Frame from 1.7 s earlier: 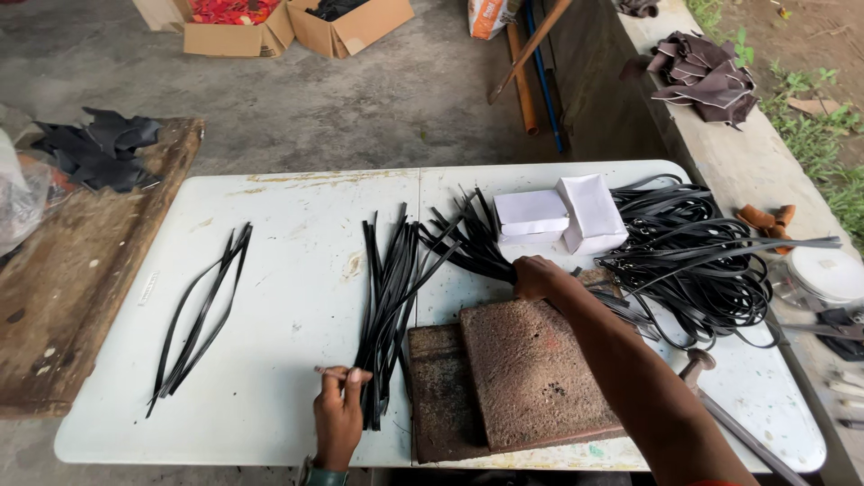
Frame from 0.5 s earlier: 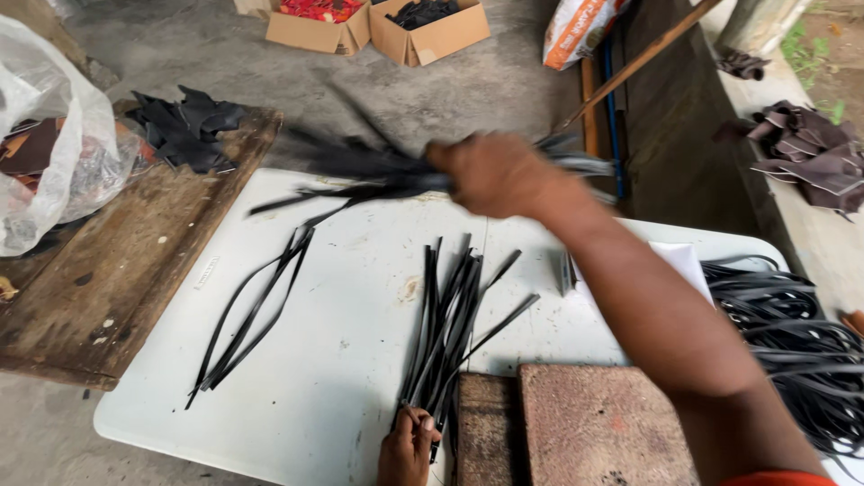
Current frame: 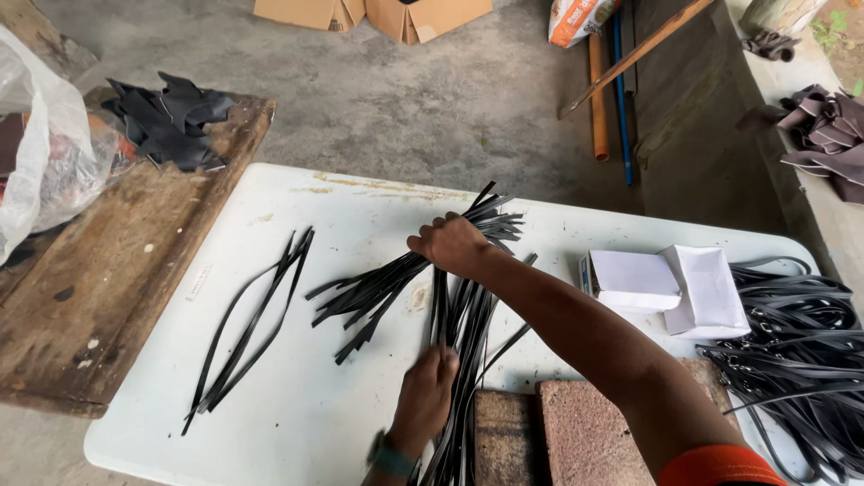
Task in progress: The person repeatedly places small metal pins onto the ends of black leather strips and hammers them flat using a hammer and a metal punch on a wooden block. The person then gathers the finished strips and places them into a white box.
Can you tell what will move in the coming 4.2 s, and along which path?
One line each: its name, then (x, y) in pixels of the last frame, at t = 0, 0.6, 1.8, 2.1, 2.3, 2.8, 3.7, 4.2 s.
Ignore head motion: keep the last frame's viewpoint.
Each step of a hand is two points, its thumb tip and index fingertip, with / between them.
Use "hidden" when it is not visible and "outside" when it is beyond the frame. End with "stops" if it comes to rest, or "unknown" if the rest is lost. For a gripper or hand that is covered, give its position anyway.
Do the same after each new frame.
bundle of black leather strips: (419, 263) (422, 259) (481, 293) stops
bundle of black leather strips: (462, 358) (482, 354) (524, 377) (611, 272) (711, 277) (660, 398) (680, 414) (666, 401)
small metal punch: hidden hidden (336, 390) (335, 391) (332, 396) (413, 385) (587, 383) (562, 364)
left hand: (450, 360)/(450, 367) (495, 343)/(488, 341) (346, 385)/(360, 385) (341, 387)/(356, 386) (342, 391)/(354, 391) (431, 396)/(437, 393) (597, 393)/(591, 380) (571, 377)/(572, 372)
right hand: (439, 248)/(426, 239) (444, 253)/(427, 239) (532, 375)/(520, 352) (603, 274)/(588, 246) (706, 304)/(696, 266) (695, 463)/(718, 405) outside outside/(649, 466)

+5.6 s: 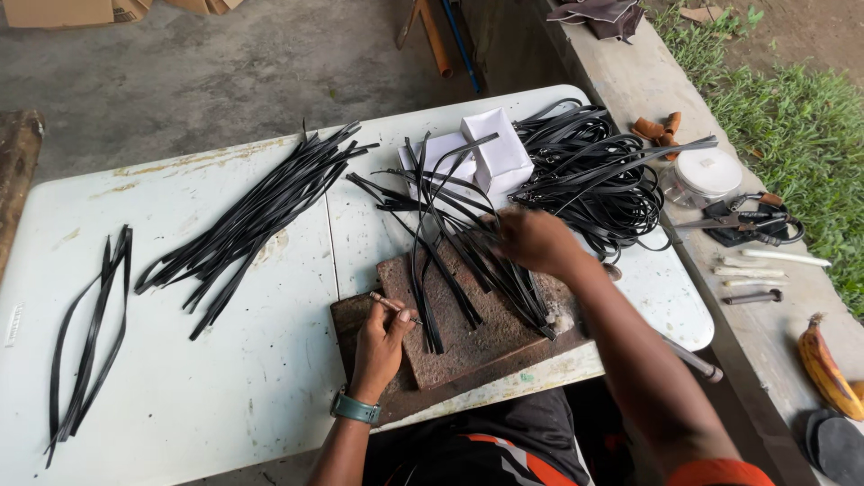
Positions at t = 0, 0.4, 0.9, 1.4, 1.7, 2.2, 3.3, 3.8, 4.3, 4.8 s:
metal hammer: (678, 352) (678, 352) (678, 352) (628, 342) (630, 335) (643, 329) (636, 319) (623, 321) (630, 327) (630, 327)
small metal punch: (391, 305) (397, 311) (401, 306) (418, 315) (429, 318) (431, 322) (383, 342) (400, 311) (398, 304) (406, 325)
left hand: (406, 311)/(404, 308) (410, 316)/(408, 314) (416, 314)/(413, 317) (427, 320)/(423, 319) (440, 333)/(429, 330) (443, 336)/(434, 337) (395, 348)/(390, 351) (414, 317)/(413, 318) (410, 306)/(408, 307) (418, 338)/(412, 335)
right hand: (490, 250)/(504, 244) (499, 298)/(515, 308) (625, 330)/(645, 300) (628, 331)/(640, 317) (634, 325)/(642, 314) (634, 328)/(640, 322) (628, 324)/(642, 311) (619, 326)/(623, 303) (432, 394)/(425, 357) (611, 330)/(633, 301)

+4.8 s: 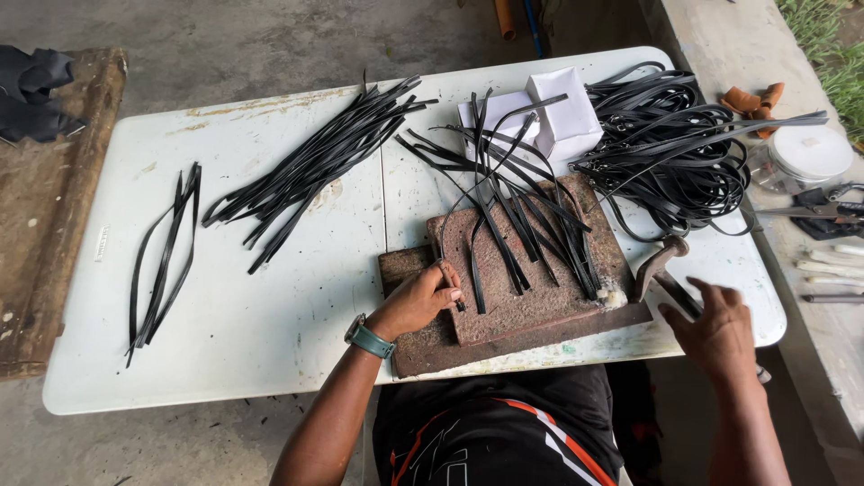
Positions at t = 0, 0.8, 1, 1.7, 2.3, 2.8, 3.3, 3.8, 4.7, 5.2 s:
metal hammer: (686, 301) (801, 276) (535, 287) (683, 261) (707, 254) (782, 238) (715, 276) (680, 281) (681, 262) (764, 238)
small metal punch: (450, 278) (460, 287) (460, 283) (461, 271) (469, 279) (485, 298) (468, 272) (474, 247) (488, 258) (488, 258)
left hand: (461, 292)/(454, 289) (459, 303)/(458, 292) (453, 301)/(460, 295) (473, 286)/(463, 287) (482, 293)/(470, 292) (491, 314)/(486, 295) (481, 272)/(467, 276) (487, 261)/(474, 265) (499, 270)/(488, 270) (503, 271)/(485, 271)
right hand: (662, 309)/(691, 282) (841, 239)/(822, 252) (557, 279)/(554, 267) (655, 280)/(677, 268) (670, 271)/(701, 249) (670, 227)/(677, 237) (689, 292)/(713, 280) (658, 304)/(679, 282) (657, 285)/(679, 265) (708, 248)/(741, 239)

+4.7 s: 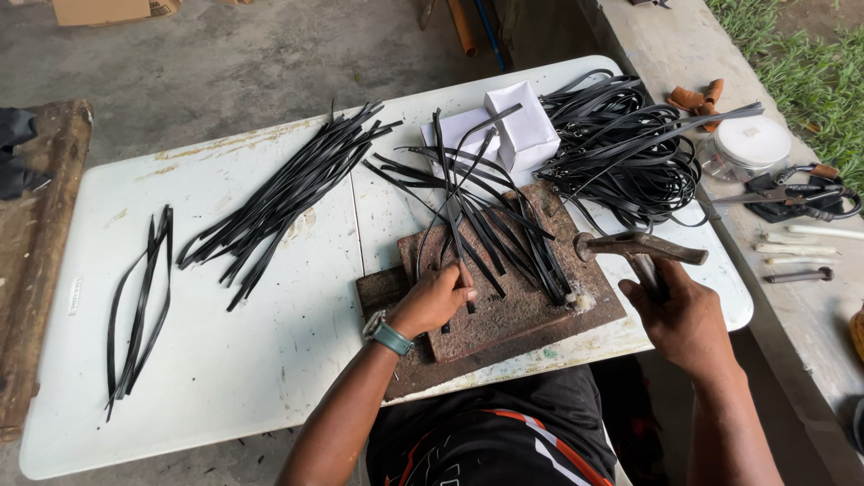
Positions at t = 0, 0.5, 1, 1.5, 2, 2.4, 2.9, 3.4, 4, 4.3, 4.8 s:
metal hammer: (644, 266) (707, 241) (567, 277) (661, 296) (656, 302) (656, 302) (656, 302) (659, 302) (659, 302) (657, 296) (765, 252)
small metal punch: (466, 277) (466, 277) (481, 291) (432, 298) (412, 288) (455, 273) (467, 273) (424, 258) (450, 284) (455, 288) (455, 289)
left hand: (477, 288)/(467, 289) (481, 288)/(464, 290) (477, 302)/(481, 283) (444, 307)/(435, 303) (429, 298)/(417, 300) (470, 285)/(463, 287) (475, 285)/(465, 285) (438, 266)/(430, 267) (461, 297)/(454, 294) stops
right hand: (626, 289)/(645, 268) (662, 253)/(691, 242) (573, 292)/(574, 281) (645, 299)/(644, 270) (436, 367)/(442, 321) (665, 295)/(697, 263) (649, 316)/(660, 292) (445, 351)/(456, 305) (642, 303)/(662, 273) (655, 309)/(665, 296) (716, 259)/(744, 283)

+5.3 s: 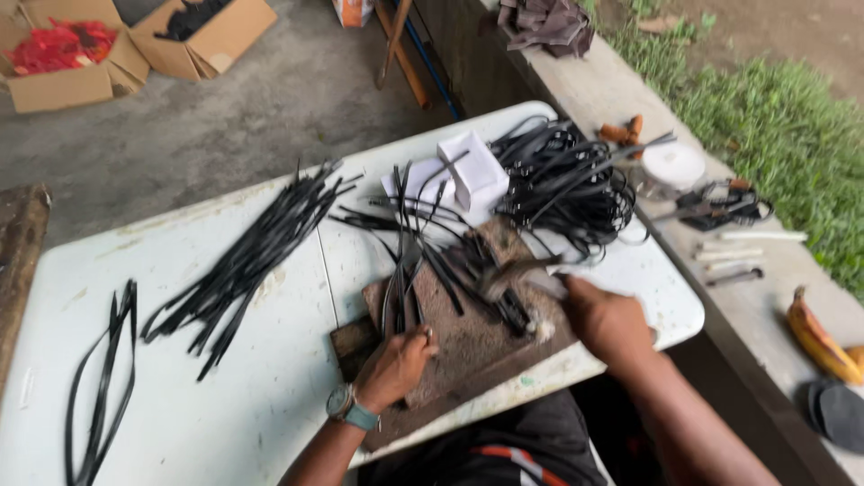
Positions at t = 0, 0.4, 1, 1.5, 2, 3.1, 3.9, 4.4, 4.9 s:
metal hammer: (551, 283) (648, 253) (607, 273) (621, 296) (621, 296) (611, 285) (553, 270) (618, 284) (625, 292)
small metal punch: (429, 335) (435, 318) (415, 328) (411, 329) (407, 322) (430, 316) (430, 319) (436, 306) (400, 311)
left hand: (438, 341)/(430, 338) (440, 329)/(435, 323) (423, 334)/(420, 335) (424, 338)/(411, 336) (420, 326)/(408, 323) (442, 322)/(435, 321) (437, 319)/(427, 314) (443, 313)/(434, 312) (411, 316)/(402, 315)
right hand: (562, 296)/(562, 279) (629, 274)/(650, 270) (604, 283)/(609, 268) (555, 324)/(552, 292) (445, 360)/(452, 324) (608, 294)/(615, 279) (565, 290)/(571, 272) (619, 296)/(619, 273) (435, 379)/(440, 335)

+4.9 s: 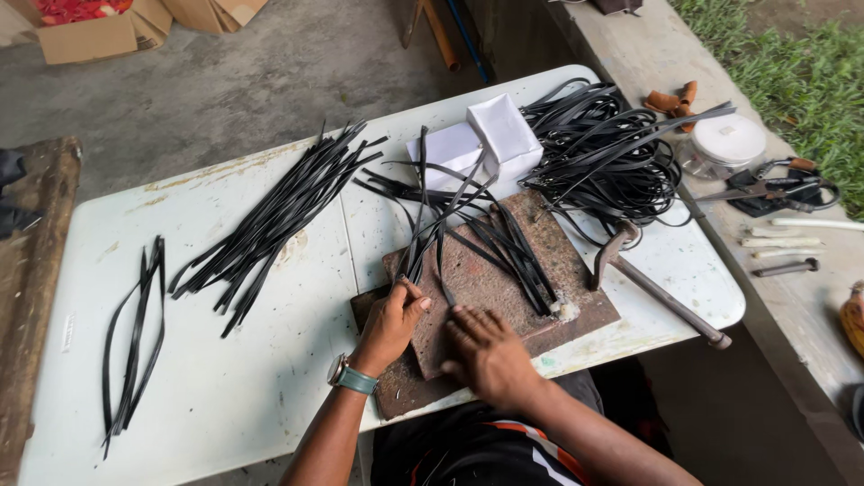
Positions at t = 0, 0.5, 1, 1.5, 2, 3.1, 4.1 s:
metal hammer: (652, 288) (652, 288) (642, 274) (758, 216) (536, 273) (643, 290) (643, 290)
small metal punch: (414, 292) (444, 289) (450, 295) (452, 296) (458, 298) (444, 291) (449, 283)
left hand: (426, 297)/(416, 295) (456, 298)/(448, 296) (459, 306)/(451, 303) (463, 309)/(454, 307) (466, 316)/(459, 308) (452, 302)/(446, 302) (460, 290)/(448, 287)
right hand: (447, 362)/(454, 318) (482, 381)/(473, 339) (636, 290)/(646, 263) (719, 240)/(739, 238) (551, 297)/(556, 283) (494, 303)/(500, 275) (464, 360)/(465, 317)

